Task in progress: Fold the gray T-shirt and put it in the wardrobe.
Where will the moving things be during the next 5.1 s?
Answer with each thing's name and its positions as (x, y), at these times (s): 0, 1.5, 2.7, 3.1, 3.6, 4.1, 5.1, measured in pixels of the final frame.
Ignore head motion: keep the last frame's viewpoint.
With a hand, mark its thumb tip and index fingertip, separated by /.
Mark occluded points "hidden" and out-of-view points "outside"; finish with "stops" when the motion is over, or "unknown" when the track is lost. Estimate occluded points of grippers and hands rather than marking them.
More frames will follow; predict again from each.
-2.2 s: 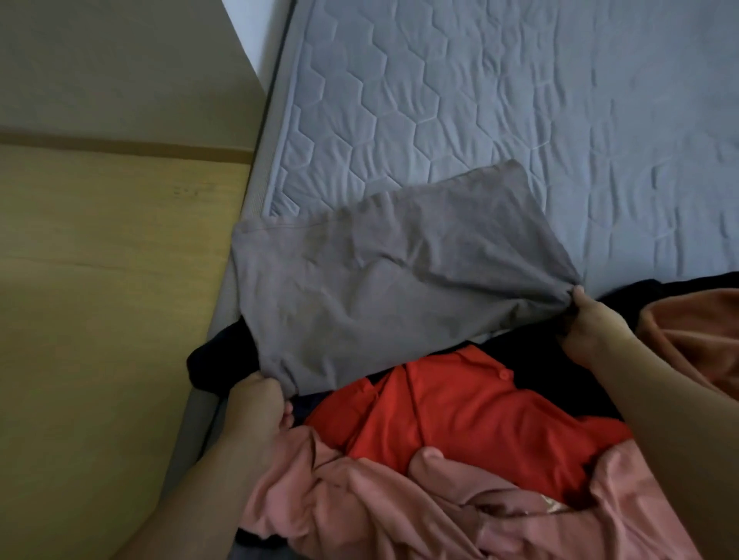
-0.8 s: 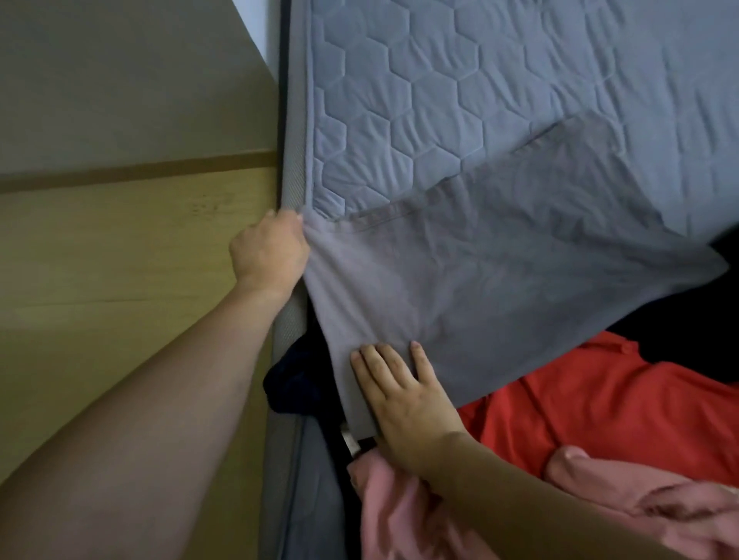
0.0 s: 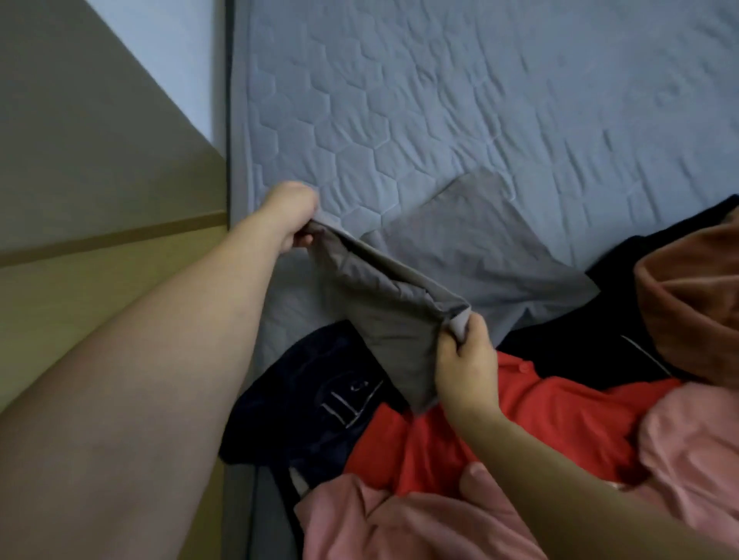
gray T-shirt: (433, 283) (472, 250) (491, 289) (504, 299) (486, 290) (442, 265) (447, 264)
left hand: (314, 208)/(324, 205) (499, 325)/(478, 313) (470, 392)/(459, 401) (468, 420)/(463, 416) (411, 325)/(416, 326) (364, 249)/(367, 252) (370, 246)/(358, 248)
right hand: (445, 330)/(445, 329) (543, 267)/(554, 279) (576, 290)/(588, 298) (606, 304)/(584, 298) (564, 279)/(568, 296) (490, 209)/(491, 225) (501, 202)/(508, 209)

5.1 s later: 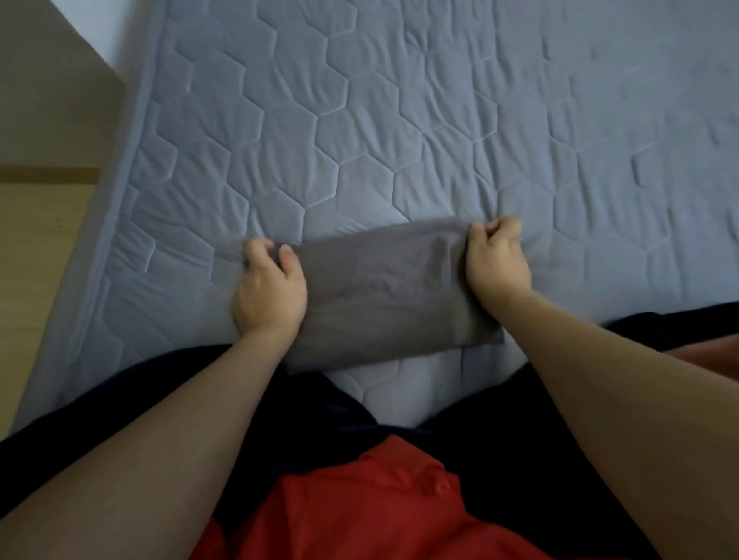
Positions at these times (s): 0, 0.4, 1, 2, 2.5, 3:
gray T-shirt: (387, 294) (375, 295) (378, 292) (374, 294) (307, 295) hidden
left hand: (282, 248)/(268, 247) (315, 283)/(275, 298) (318, 282)/(272, 291) (300, 271)/(276, 281) (194, 249)/(235, 273) unknown
right hand: (478, 225)/(485, 236) (443, 313)/(454, 316) (416, 356)/(408, 338) (458, 295)/(471, 298) (391, 274)/(386, 276) unknown

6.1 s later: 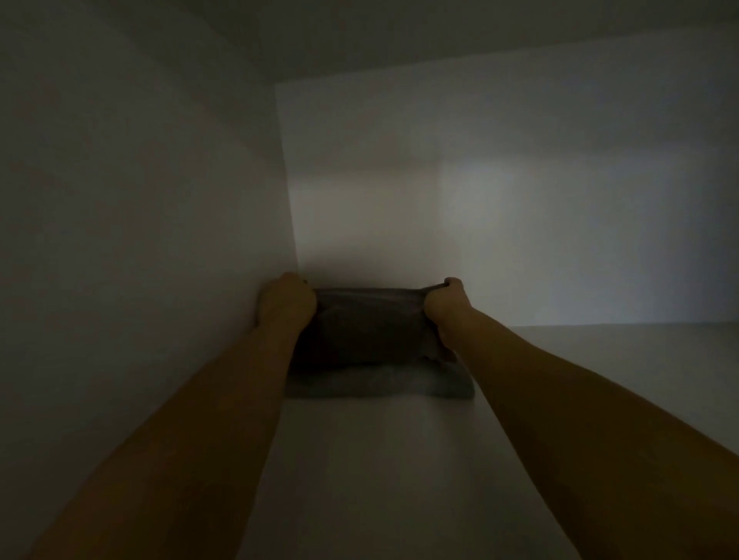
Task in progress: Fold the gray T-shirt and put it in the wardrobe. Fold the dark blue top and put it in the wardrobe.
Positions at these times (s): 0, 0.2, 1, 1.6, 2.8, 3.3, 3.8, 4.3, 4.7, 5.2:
gray T-shirt: (372, 327) (372, 335) (397, 334) (397, 334) hidden hidden hidden hidden hidden hidden
right hand: (433, 300)/(443, 284) (429, 314)/(440, 309) (490, 313)/(511, 304) outside unknown

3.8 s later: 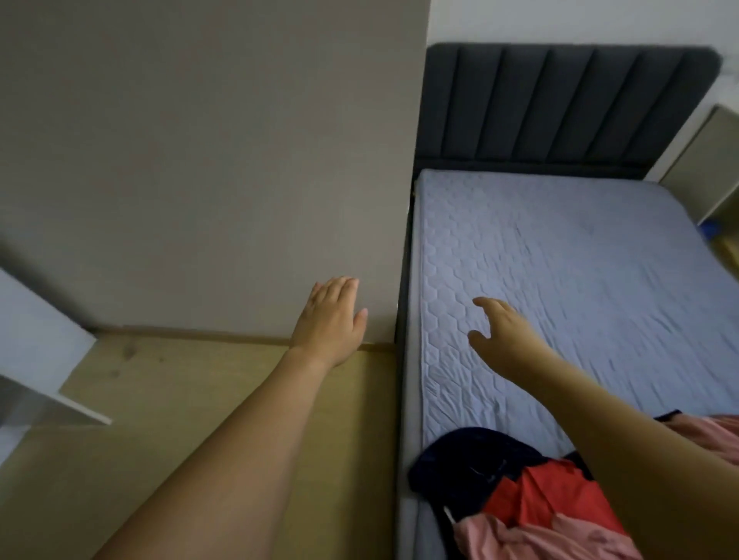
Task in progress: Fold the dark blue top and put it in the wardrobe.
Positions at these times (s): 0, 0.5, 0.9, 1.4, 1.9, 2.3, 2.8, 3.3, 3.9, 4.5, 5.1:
dark blue velour top: (471, 468) (471, 468) (469, 467) (484, 403) (522, 325) (641, 350) outside outside outside (592, 491) (568, 483)
left hand: (364, 306)/(354, 275) (473, 412)/(464, 397) (469, 482)/(461, 474) (480, 388)/(476, 388) (519, 374)/(501, 357) (589, 270)/(618, 275) outside (720, 413)/(723, 412) outside (520, 429)/(494, 410) (452, 515)/(452, 518)
right hand: (466, 330)/(475, 297) (554, 410)/(551, 389) (517, 469)/(511, 447) (524, 386)/(523, 380) (573, 291)/(569, 285) outside outside outside outside (624, 424)/(623, 399) (498, 500)/(476, 459)

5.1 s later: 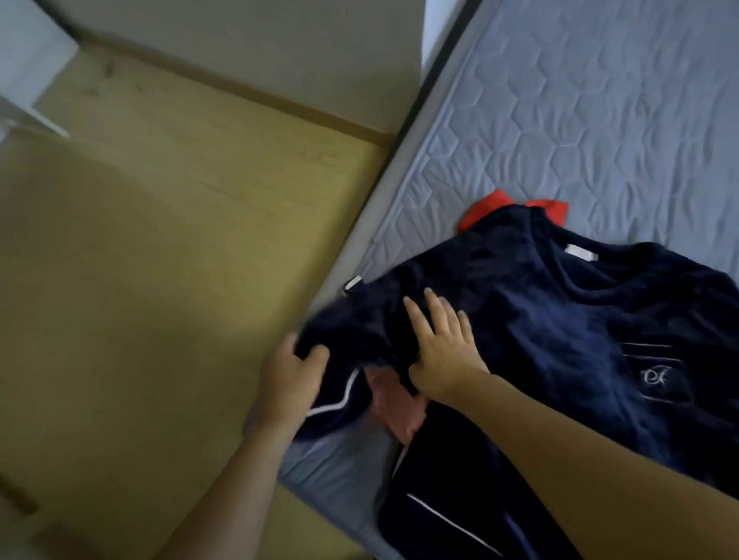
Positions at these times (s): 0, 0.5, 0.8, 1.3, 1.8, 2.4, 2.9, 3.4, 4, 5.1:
dark blue velour top: (554, 387) (493, 343) (494, 331) (525, 333) (555, 380) (604, 402) (604, 399) (598, 398) (717, 431) outside
left hand: (320, 348)/(318, 351) (270, 377)/(282, 386) (293, 315)/(302, 319) (291, 302)/(306, 315) (283, 272)/(291, 268) (535, 302)/(525, 278) (557, 250)/(546, 235) (670, 393)/(658, 351) outside outside
right hand: (414, 361)/(409, 296) (378, 308)/(378, 282) (374, 309)/(379, 274) (420, 336)/(421, 299) (471, 342)/(479, 305) outside/(687, 316) (722, 375)/(714, 351) outside outside outside

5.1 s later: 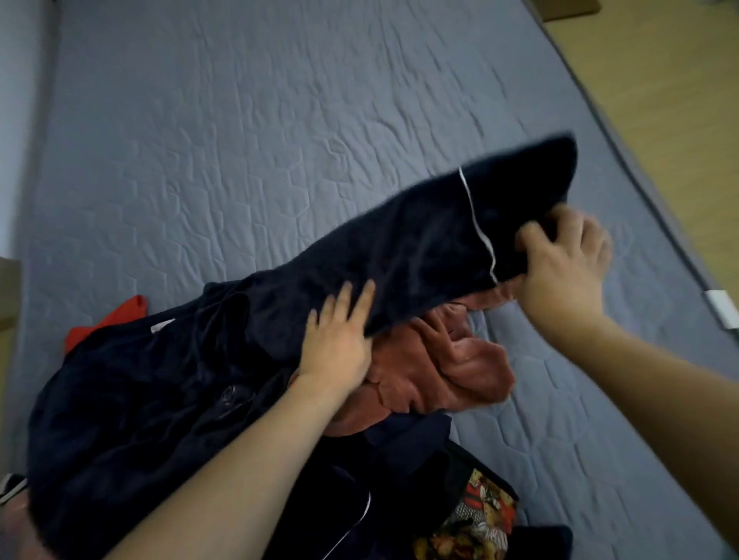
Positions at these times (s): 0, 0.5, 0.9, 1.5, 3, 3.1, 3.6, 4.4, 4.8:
dark blue velour top: (225, 416) (227, 417) (164, 442) (120, 470) (172, 416) (164, 417) (187, 427) (169, 489) (180, 491)
left hand: (371, 332)/(369, 281) (387, 369)/(393, 326) (293, 335)/(304, 313) (14, 363)/(54, 370) (73, 351)/(55, 364) (54, 347)/(30, 357) (153, 414)/(140, 383) outside outside
right hand: (525, 274)/(529, 253) (491, 348)/(492, 351) (356, 211)/(369, 196) (82, 400)/(84, 367) (214, 285)/(225, 277) (210, 291)/(228, 295) (255, 371)/(268, 361) (253, 431)/(270, 439) (302, 549)/(329, 515)

